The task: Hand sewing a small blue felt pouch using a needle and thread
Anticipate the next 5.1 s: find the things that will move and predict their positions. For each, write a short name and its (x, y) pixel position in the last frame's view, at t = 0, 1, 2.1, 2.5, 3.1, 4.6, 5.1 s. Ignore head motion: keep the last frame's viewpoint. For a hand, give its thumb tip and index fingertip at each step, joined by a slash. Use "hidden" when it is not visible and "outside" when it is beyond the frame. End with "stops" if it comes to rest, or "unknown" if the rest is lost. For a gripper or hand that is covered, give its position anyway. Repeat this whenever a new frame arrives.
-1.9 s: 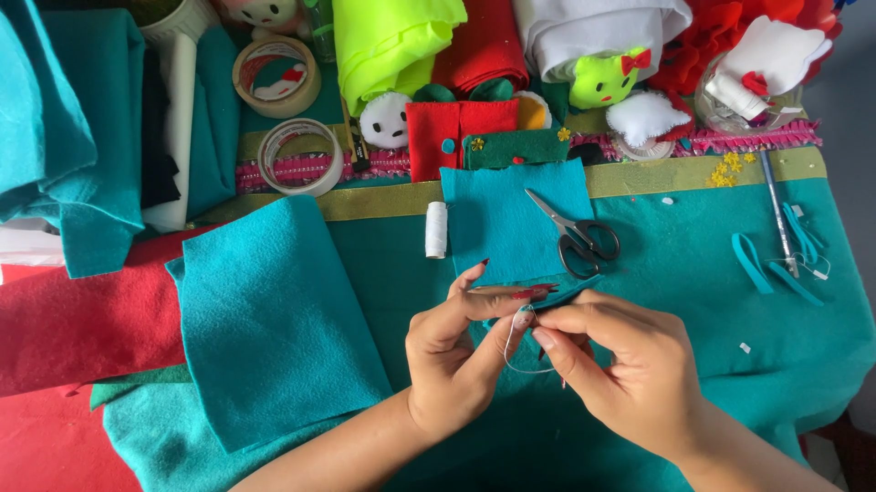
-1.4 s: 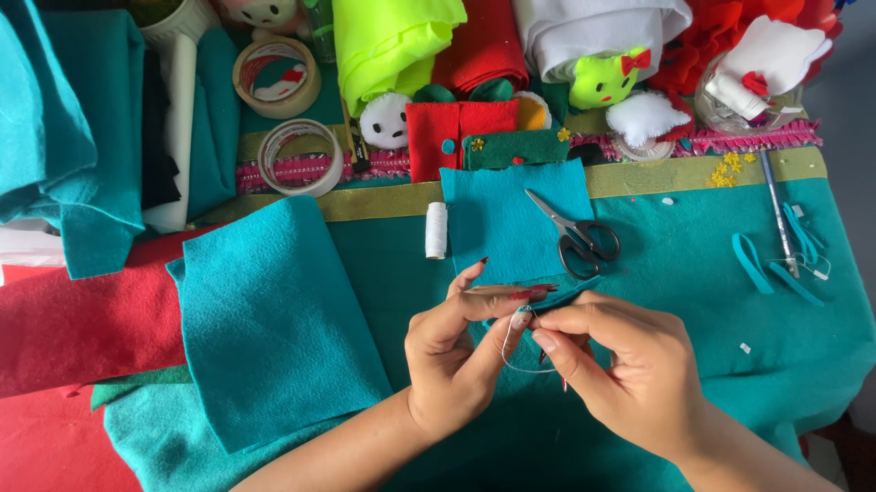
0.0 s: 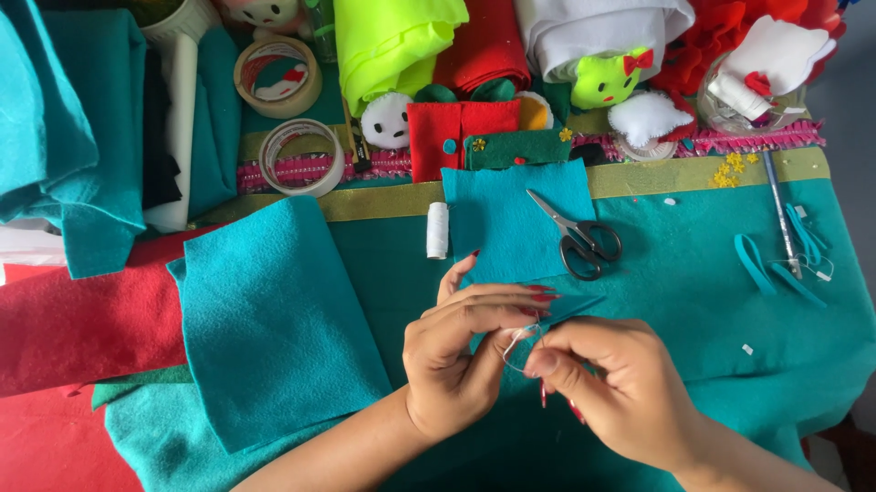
small turquoise felt pouch: (558, 310) (556, 344) (561, 364) (550, 365) (538, 344) (533, 347) (527, 343)
sewing needle with white thread: (537, 332) (584, 315) (641, 263) (622, 272) (564, 292) (755, 326) (802, 367)
left hand: (522, 324)/(532, 328) (543, 334)/(549, 340) (540, 345)/(546, 352) (534, 337)/(539, 334) (536, 313)/(530, 305) (529, 311)/(517, 292) (522, 310)/(516, 285)
right hand: (539, 355)/(533, 379) (585, 319)/(585, 308) (648, 267)/(643, 256) (646, 277)/(637, 272) (572, 303)/(559, 293) (830, 400)/(720, 287) (875, 457)/(732, 342)

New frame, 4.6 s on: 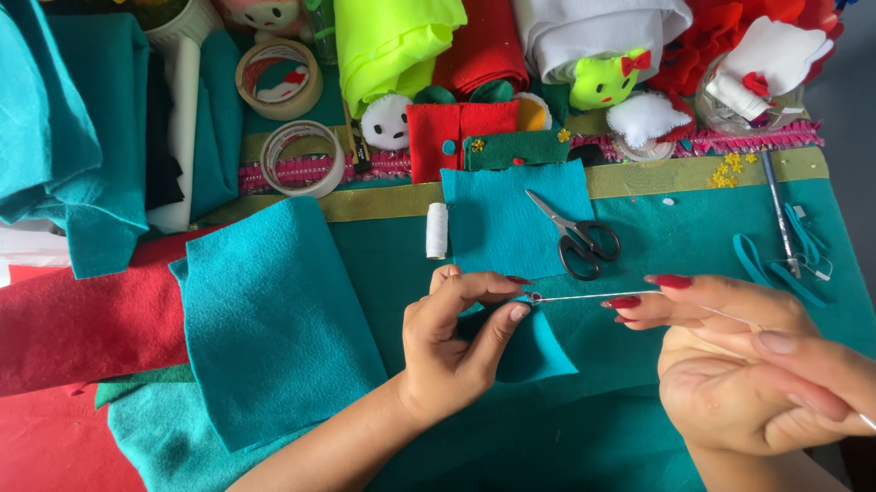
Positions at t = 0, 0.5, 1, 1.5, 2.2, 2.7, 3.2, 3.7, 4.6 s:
small turquoise felt pouch: (528, 346) (522, 341) (519, 342) (517, 333) (522, 305) (528, 302) (528, 285) (543, 288) (543, 300)
sewing needle with white thread: (746, 324) (793, 365) (803, 371) (826, 396) (777, 448) (553, 340) (530, 333) (525, 310) (529, 315)
left hand: (525, 311)/(513, 291) (518, 309)/(512, 285) (522, 308)/(515, 287) (504, 296)/(502, 265) (524, 300)/(513, 280) (514, 298)/(508, 284) (507, 299)/(502, 284) (512, 304)/(510, 291) (521, 316)/(521, 307)
right hand: (817, 396)/(713, 286) (863, 452)/(726, 341) (865, 409)/(741, 330) outside/(732, 373) (779, 431)/(631, 410) (573, 340)/(545, 310) (537, 334)/(544, 302) (537, 338)/(528, 330) (541, 335)/(563, 330)

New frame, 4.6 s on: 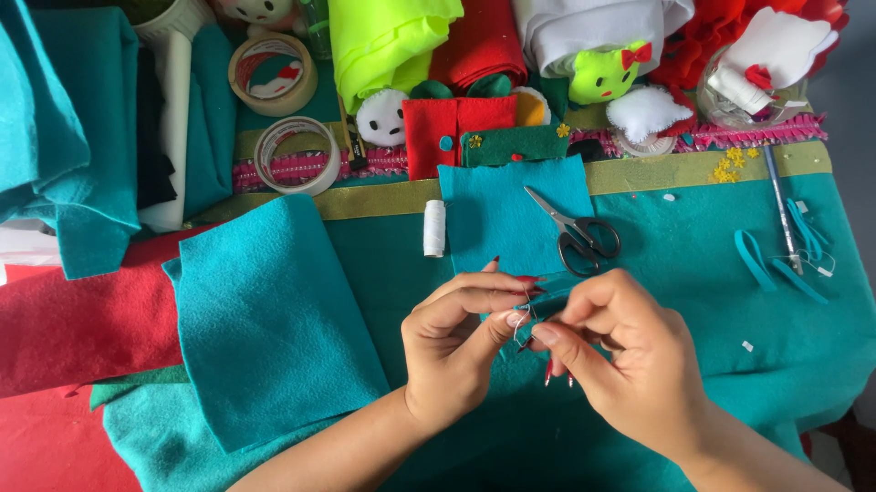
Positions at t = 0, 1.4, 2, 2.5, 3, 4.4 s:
small turquoise felt pouch: (545, 298) (561, 366) (541, 343) stops
sewing needle with white thread: (531, 313) (629, 254) (602, 263) (576, 264) (667, 229) (563, 285)
left hand: (522, 315)/(523, 305) (551, 337)/(556, 335) (527, 301)/(537, 286) (528, 302)/(530, 286) (529, 309)/(534, 291) (533, 314)/(534, 296)
right hand: (543, 334)/(566, 329) (631, 257)/(621, 254) (620, 257)/(615, 256) (600, 256)/(584, 260) (688, 241)/(696, 226) (579, 292)/(569, 282)

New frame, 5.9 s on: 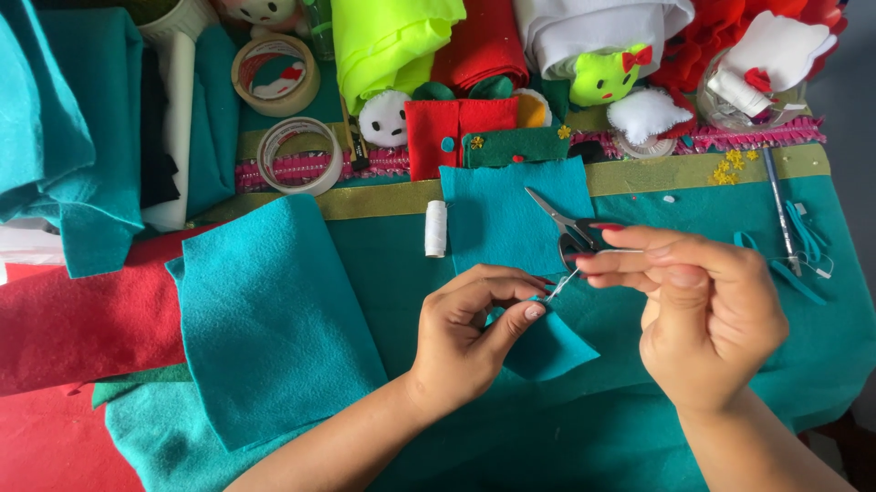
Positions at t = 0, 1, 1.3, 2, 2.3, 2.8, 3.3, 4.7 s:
small turquoise felt pouch: (545, 342) (545, 345) (539, 353) (543, 324) (539, 300) (533, 291) (557, 320) (553, 293)
sewing needle with white thread: (630, 251) (769, 300) (803, 356) (772, 362) (565, 352) (526, 419) hidden (539, 319)
left hand: (541, 309)/(542, 298) (534, 301)/(537, 297) (514, 287)/(523, 283) (541, 314)/(536, 286) (524, 298)/(522, 283) (515, 286)/(515, 271) (550, 324)/(546, 319) (530, 316)/(542, 303)
right hand: (683, 260)/(664, 255) (828, 326)/(793, 277) (834, 379)/(811, 358) (759, 343)/(794, 357) (576, 363)/(549, 341) (533, 417)/(529, 428) unknown

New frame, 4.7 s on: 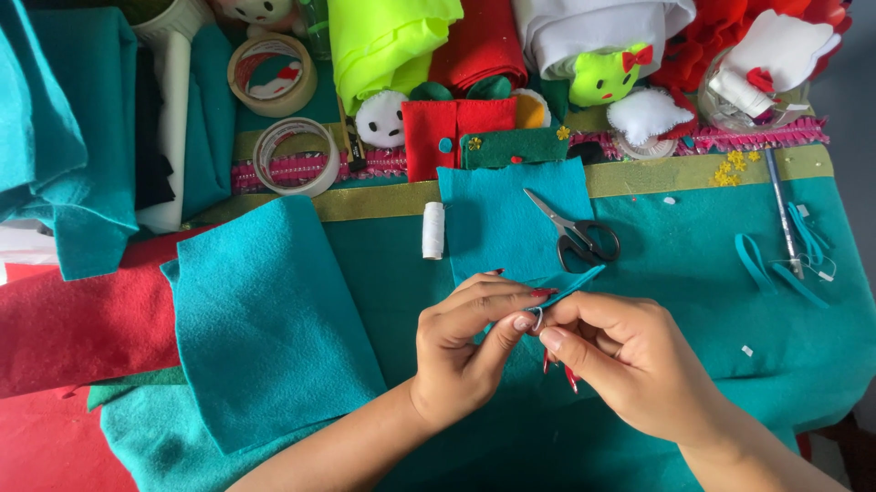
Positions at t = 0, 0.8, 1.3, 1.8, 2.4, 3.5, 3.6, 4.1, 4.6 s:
small turquoise felt pouch: (553, 295) (550, 299) (553, 304) (553, 342) (553, 352) (536, 336) (537, 337) (534, 348) (543, 356)
sewing needle with white thread: (539, 321) (538, 317) (537, 295) (542, 308) (577, 270) (541, 285) (546, 285) (553, 290) (577, 279)
left hand: (530, 318)/(542, 305) (532, 323)/(535, 319) (530, 316)/(530, 319) (531, 310)/(536, 317) (526, 313)/(537, 318) (523, 296)/(518, 299) (526, 296)/(521, 298) (519, 294)/(524, 288) (551, 338)/(531, 304)
right hand: (546, 338)/(543, 352) (539, 333)/(545, 346) (543, 329)/(588, 331) (551, 304)/(545, 301) (591, 258)/(585, 254) (560, 289)/(548, 280) (560, 291)/(552, 282) (569, 295)/(554, 286) (587, 275)/(570, 263)

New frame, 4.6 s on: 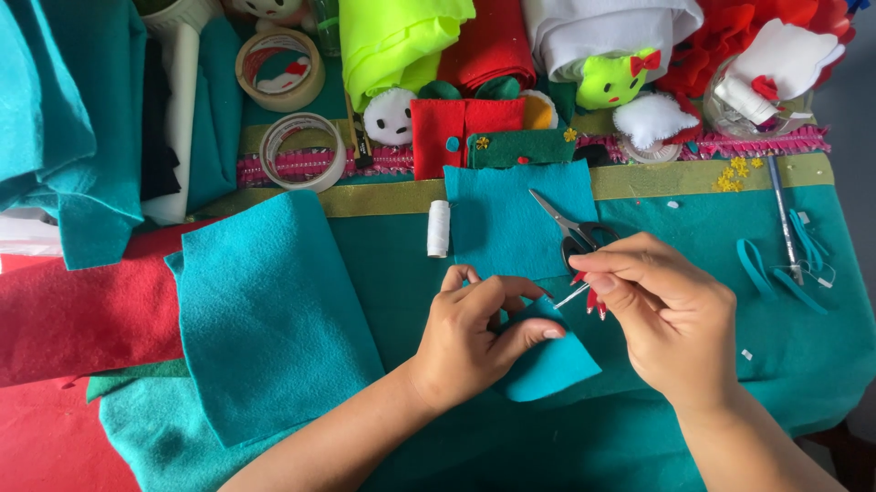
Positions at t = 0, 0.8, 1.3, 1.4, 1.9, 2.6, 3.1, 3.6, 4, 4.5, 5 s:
small turquoise felt pouch: (546, 355) (542, 378) (543, 371) (539, 370) (539, 319) (539, 292) (552, 292) (551, 280) (582, 199) (603, 185) (631, 181)
sewing needle with white thread: (582, 280) (656, 265) (753, 265) (793, 282) (732, 316) (538, 328) (537, 316) (562, 297) (601, 184) (590, 225) (606, 223)
left hand: (554, 338)/(535, 304) (558, 336)/(566, 314) (545, 326)/(556, 306) (531, 308)/(545, 302) (521, 291)/(535, 289) (523, 303)/(520, 286) (527, 313)/(528, 294) (529, 301)/(526, 287) (562, 180)/(556, 167) (587, 195)/(579, 176) (596, 212)/(588, 205)
right hand: (593, 276)/(575, 264) (675, 264)/(660, 258) (786, 262)/(776, 239) (829, 285)/(807, 260) (745, 321)/(755, 299) (553, 336)/(540, 325) (549, 332)/(534, 323) (575, 303)/(564, 298) (602, 189)/(598, 168) (603, 236)/(597, 227) (614, 228)/(615, 239)

